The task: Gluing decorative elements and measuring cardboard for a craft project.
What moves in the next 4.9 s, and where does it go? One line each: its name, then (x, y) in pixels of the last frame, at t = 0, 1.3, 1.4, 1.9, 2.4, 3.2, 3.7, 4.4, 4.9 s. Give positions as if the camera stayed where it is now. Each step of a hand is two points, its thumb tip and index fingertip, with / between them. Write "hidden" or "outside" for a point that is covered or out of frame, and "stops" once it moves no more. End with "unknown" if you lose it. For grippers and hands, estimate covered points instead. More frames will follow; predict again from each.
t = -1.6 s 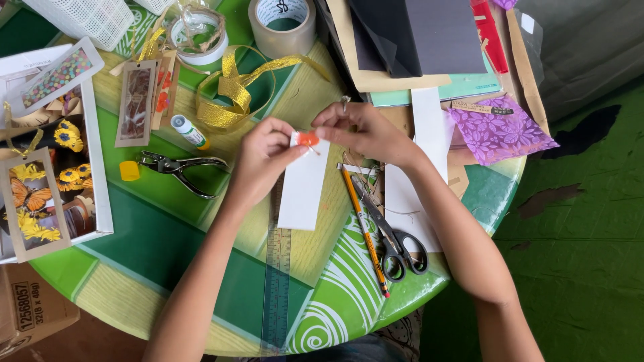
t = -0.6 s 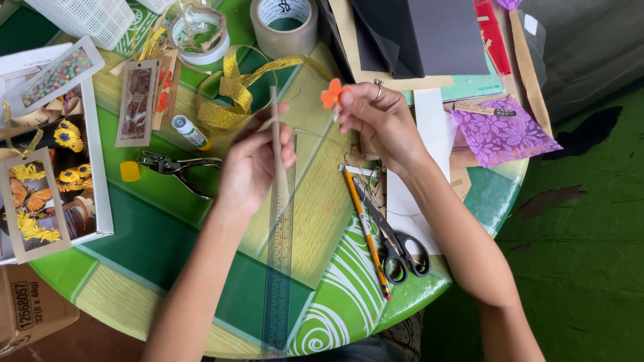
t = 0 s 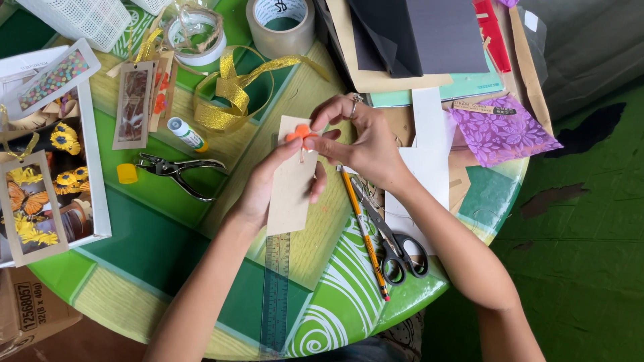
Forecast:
rectangular cardboard strip: (292, 178) (303, 164) (303, 164) (302, 168) (303, 170) (302, 167) (297, 168) (301, 170) (313, 222)
orange pressed flower: (300, 135) (303, 128) (302, 128) (302, 133) (303, 135) (305, 134) (306, 135) (305, 134) (351, 150)
left hand: (292, 134)/(331, 147) (309, 137)/(307, 131) (309, 137)/(307, 130) (312, 137)/(305, 144) (312, 138)/(304, 144) (300, 131)/(302, 134) (300, 134)/(301, 129) (297, 137)/(294, 142) (316, 196)/(305, 178)
right hand: (302, 147)/(311, 125) (309, 141)/(312, 107) (309, 142)/(312, 108) (313, 149)/(311, 122) (310, 147)/(309, 121) (313, 134)/(309, 120) (316, 139)/(311, 122) (312, 138)/(310, 119) (351, 147)/(343, 141)

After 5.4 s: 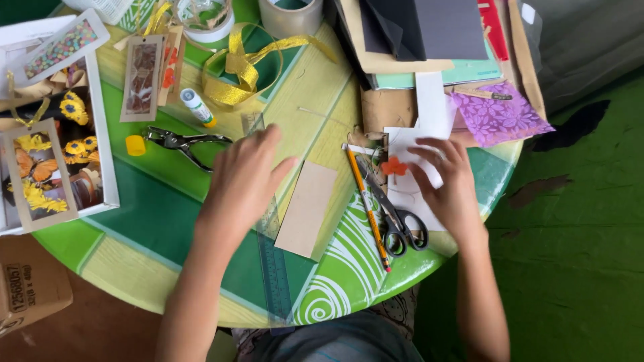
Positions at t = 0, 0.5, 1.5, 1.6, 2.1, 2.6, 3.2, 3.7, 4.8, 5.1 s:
rectangular cardboard strip: (306, 208) (304, 206) (325, 207) stops
clear plastic ruler: (267, 226) (267, 234) (297, 239) (300, 239) (306, 243) (305, 247) (310, 241) stops
yellow pencil: (368, 208) (368, 208) (368, 208) (368, 208) (368, 208) (368, 208) (368, 208) (354, 219) (346, 247) (348, 246)
left hand: (290, 160)/(278, 149) (269, 345)/(281, 311) (325, 356)/(333, 334) (324, 355)/(332, 334) outside/(338, 338) outside/(335, 352) (296, 329)/(306, 305) (308, 248)/(292, 189) (315, 258)/(297, 182) (316, 259)/(301, 185)
right hand: (410, 165)/(408, 148) (296, 282)/(289, 238) (349, 270)/(332, 251) (349, 273)/(332, 254) (346, 276)/(333, 259) (345, 275)/(333, 258) (400, 257)/(356, 236) (357, 212)/(368, 214) (332, 249)/(329, 233) (333, 248)/(330, 232)

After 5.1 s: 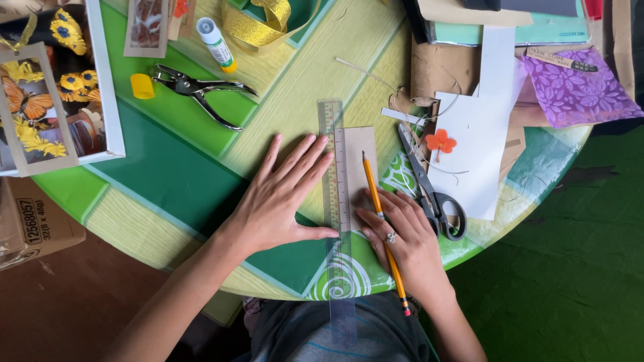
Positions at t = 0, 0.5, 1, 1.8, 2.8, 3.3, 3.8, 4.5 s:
yellow pencil: (385, 232) (387, 232) (390, 232) (390, 230) (389, 228) (462, 219) (468, 226) (448, 222)
right hand: (362, 228)/(360, 211) (371, 229)/(362, 211) (367, 227)/(362, 209) (368, 227)/(362, 211) (369, 226)/(363, 210) (446, 226)/(435, 201) (461, 219)/(461, 187) (441, 214)/(435, 188)

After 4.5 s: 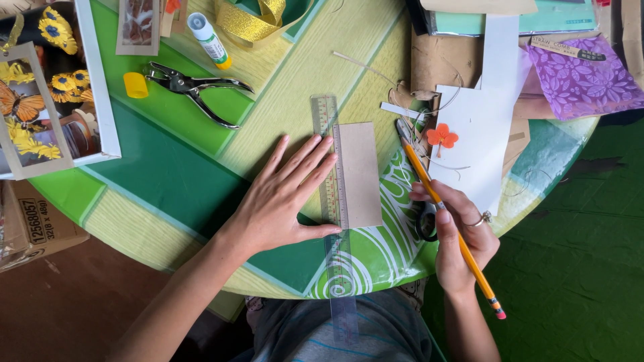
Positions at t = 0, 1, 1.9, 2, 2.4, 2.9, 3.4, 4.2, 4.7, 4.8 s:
yellow pencil: (451, 225) (410, 201) (404, 200) (404, 200) (404, 201) (401, 202) (402, 203) (420, 245) (432, 288) (430, 291)
right hand: (443, 213)/(438, 186) (381, 177)/(372, 167) (376, 176)/(368, 164) (377, 176)/(369, 164) (376, 177)/(367, 165) (373, 180)/(366, 168) (373, 179)/(363, 167) (383, 220)/(370, 205) (387, 258)/(375, 244) (387, 263)/(377, 249)

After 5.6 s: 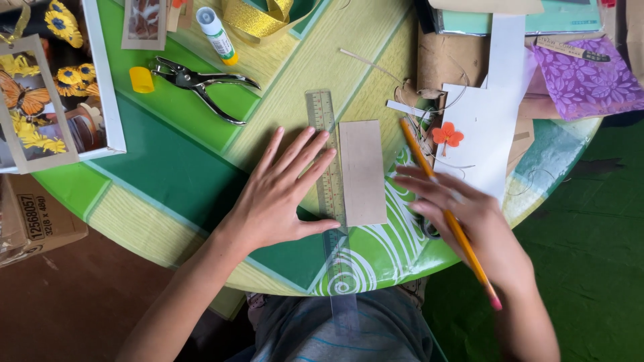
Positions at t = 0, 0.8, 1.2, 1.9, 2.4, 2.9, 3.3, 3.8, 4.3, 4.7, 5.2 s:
rectangular cardboard strip: (362, 173) (388, 197) (359, 204) (364, 180) (365, 180) (363, 181) (364, 182) (364, 182) (365, 181) (366, 181) (370, 179)
clear plastic ruler: (332, 211) (310, 231) (300, 227) (322, 225) (325, 226) stops
yellow pencil: (450, 215) (465, 163) (400, 264) (412, 225) (397, 233) (396, 233) (394, 235) (394, 234) (394, 235) (394, 235) (401, 250)
left hand: (343, 225)/(335, 150) (313, 315)/(327, 293) (323, 311)/(333, 301) (331, 310)/(350, 288) (343, 270)/(324, 211) (337, 235)/(315, 171) (337, 237)/(317, 171) stops
right hand: (413, 213)/(397, 183) (428, 161)/(444, 157) (377, 249)/(383, 238) (378, 231)/(389, 221) (365, 238)/(376, 224) (364, 239)/(375, 224) (362, 238)/(371, 223) (363, 239)/(372, 223) (363, 239)/(372, 223) (365, 239)/(373, 221) (385, 235)/(363, 208)

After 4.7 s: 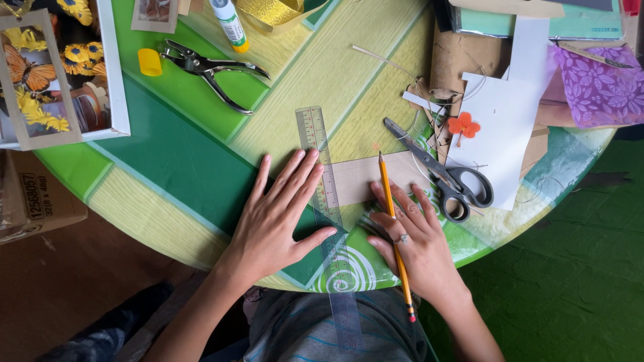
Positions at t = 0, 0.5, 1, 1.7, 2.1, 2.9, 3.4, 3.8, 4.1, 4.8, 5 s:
rectangular cardboard strip: (370, 179) (376, 177) (376, 177) (376, 177) (376, 177) (367, 181) (342, 171) (360, 177) (359, 180) (356, 186) (356, 186)
clear plastic ruler: (327, 223) (328, 222) (328, 223) (328, 222) (328, 222) (310, 234) (306, 241) (293, 246) (319, 239) (327, 235) (330, 236)
yellow pencil: (396, 235) (403, 251) (400, 246) (413, 265) (416, 274) (406, 189) (398, 159) (434, 190) (387, 251) (441, 232) (429, 233)
left hand: (338, 231)/(323, 164) (337, 229)/(326, 167) (337, 229)/(326, 167) (338, 229)/(327, 167) (338, 229)/(327, 167) (306, 242)/(287, 182) (318, 305)/(333, 285) (311, 316)/(326, 299) (322, 325)/(344, 300) (327, 308)/(344, 285) (329, 314)/(347, 293)
right hand: (366, 238)/(375, 220) (388, 235)/(367, 206) (382, 227)/(361, 203) (391, 243)/(366, 221) (394, 249)/(367, 226) (379, 201)/(379, 191) (366, 170)/(371, 163) (404, 189)/(411, 180) (368, 248)/(363, 228) (423, 227)/(414, 211) (412, 228)/(402, 213)

